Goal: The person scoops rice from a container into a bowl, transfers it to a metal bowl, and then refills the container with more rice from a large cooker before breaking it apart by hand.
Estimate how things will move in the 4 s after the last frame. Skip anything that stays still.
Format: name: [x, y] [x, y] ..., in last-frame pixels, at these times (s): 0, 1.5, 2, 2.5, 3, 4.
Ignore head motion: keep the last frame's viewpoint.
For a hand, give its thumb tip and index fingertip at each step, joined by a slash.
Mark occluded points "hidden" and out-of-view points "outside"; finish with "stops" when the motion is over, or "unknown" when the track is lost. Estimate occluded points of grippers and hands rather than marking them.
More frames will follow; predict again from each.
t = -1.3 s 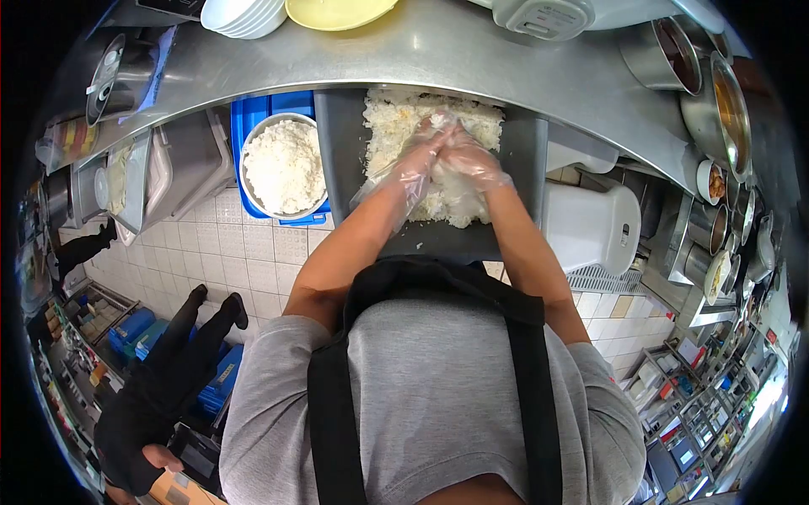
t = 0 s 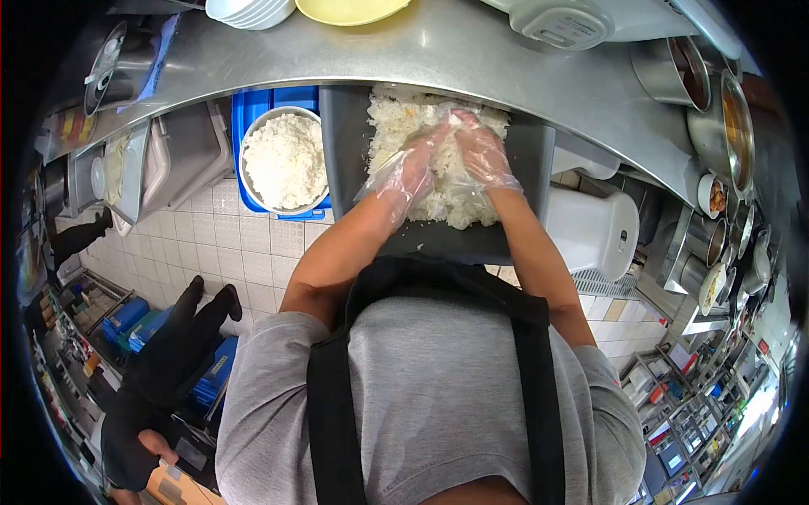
pile of cooked white rice: [441, 154] [435, 158] [438, 158] [439, 161] [424, 157] [441, 156]
left hand: [453, 122]/[451, 123] [443, 107]/[439, 103] [421, 110]/[417, 104] [449, 156]/[443, 144] [499, 246]/[498, 235] [477, 156]/[484, 173]
right hand: [453, 136]/[454, 127] [452, 113]/[451, 108] [469, 131]/[473, 123] [476, 132]/[491, 115] [500, 126]/[493, 120] [450, 204]/[464, 157]

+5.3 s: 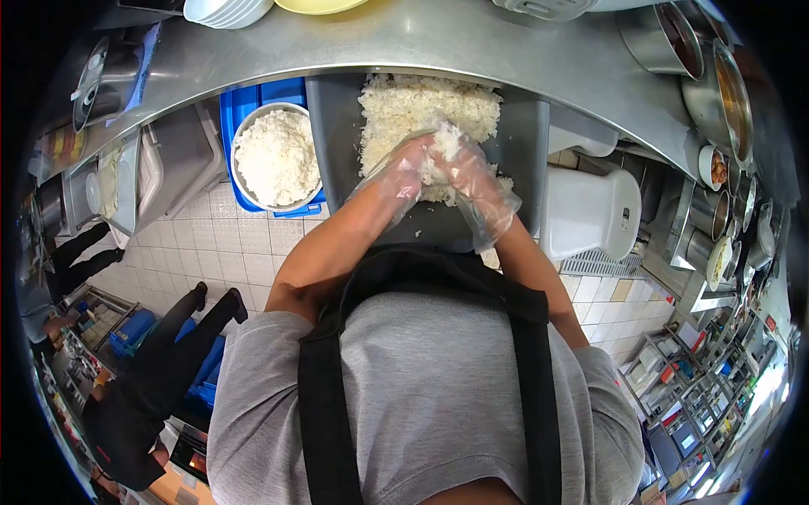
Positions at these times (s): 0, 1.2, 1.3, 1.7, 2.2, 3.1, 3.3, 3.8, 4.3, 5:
left hand: [440, 137]/[453, 135] [441, 125]/[434, 133] [435, 119]/[430, 126] [422, 103]/[431, 111] [419, 104]/[403, 106] [410, 158]/[413, 168] [417, 151]/[426, 172] [441, 144]/[445, 143] [420, 128]/[439, 134] [443, 139]/[438, 138]
right hand: [430, 172]/[434, 139] [435, 150]/[438, 128] [436, 144]/[439, 124] [428, 129]/[430, 109] [439, 114]/[450, 112] [451, 156]/[447, 162] [438, 165]/[434, 169] [439, 148]/[446, 131] [438, 144]/[454, 114] [420, 160]/[429, 133]

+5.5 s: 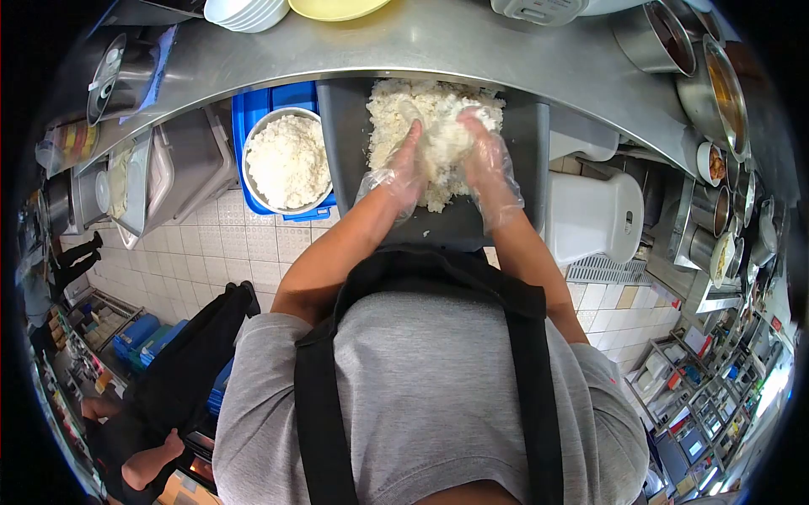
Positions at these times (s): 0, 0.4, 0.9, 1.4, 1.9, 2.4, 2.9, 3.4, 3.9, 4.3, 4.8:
left hand: [419, 123]/[441, 134] [445, 140]/[449, 143] [430, 148]/[429, 142] [413, 101]/[434, 122] [447, 123]/[432, 139] [410, 117]/[408, 115] [392, 106]/[387, 112] [386, 83]/[399, 91] [369, 82]/[382, 89] [398, 120]/[383, 128] [429, 142]/[426, 163]
right hand: [466, 113]/[457, 119] [414, 178]/[434, 128] [432, 155]/[435, 131] [422, 159]/[445, 104] [433, 142]/[435, 129] [460, 119]/[468, 99] [455, 101]/[458, 82] [420, 120]/[443, 89] [359, 191]/[362, 193] [439, 178]/[446, 173] [424, 164]/[436, 153]

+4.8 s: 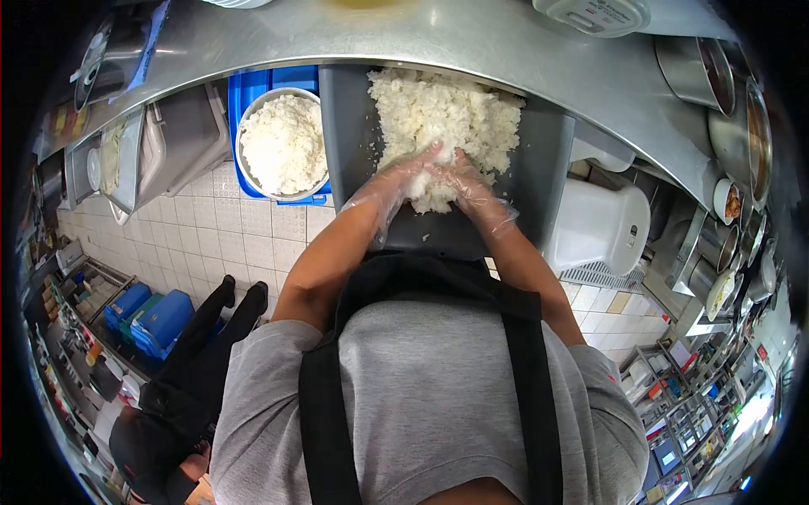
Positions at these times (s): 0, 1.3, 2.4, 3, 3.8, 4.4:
left hand: [439, 141]/[433, 160] [460, 156]/[438, 163] [415, 130]/[405, 131] [388, 129]/[392, 137] [436, 131]/[436, 137] [429, 137]/[433, 136]
right hand: [431, 165]/[445, 150] [433, 175]/[442, 150] [455, 147]/[470, 142] [452, 184]/[469, 159] [419, 168]/[447, 125] [434, 155]/[443, 130]

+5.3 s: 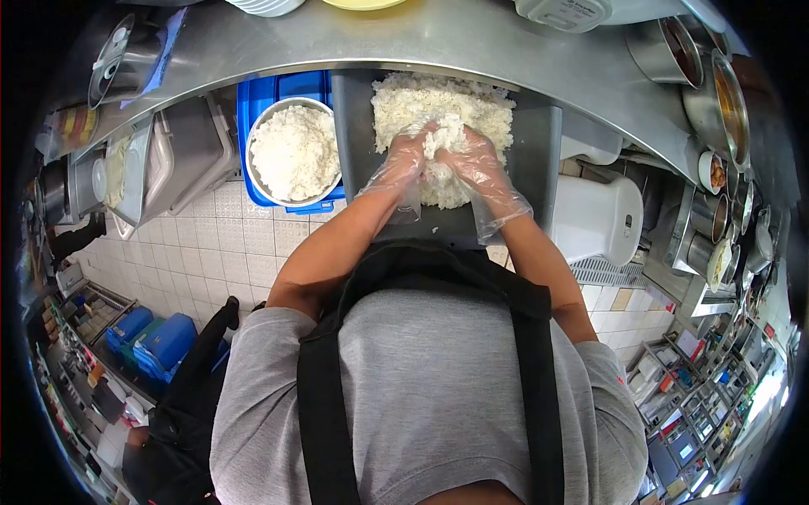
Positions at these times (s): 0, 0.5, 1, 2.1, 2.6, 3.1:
left hand: [436, 131]/[429, 138] [423, 119]/[448, 134] [450, 146]/[446, 150] [429, 155]/[425, 144] [399, 104]/[389, 115] [419, 100]/[412, 105]
right hand: [438, 151]/[442, 134] [428, 165]/[445, 130] [443, 166]/[457, 138] [463, 145]/[458, 136] [488, 133]/[497, 121] [449, 114]/[443, 114]

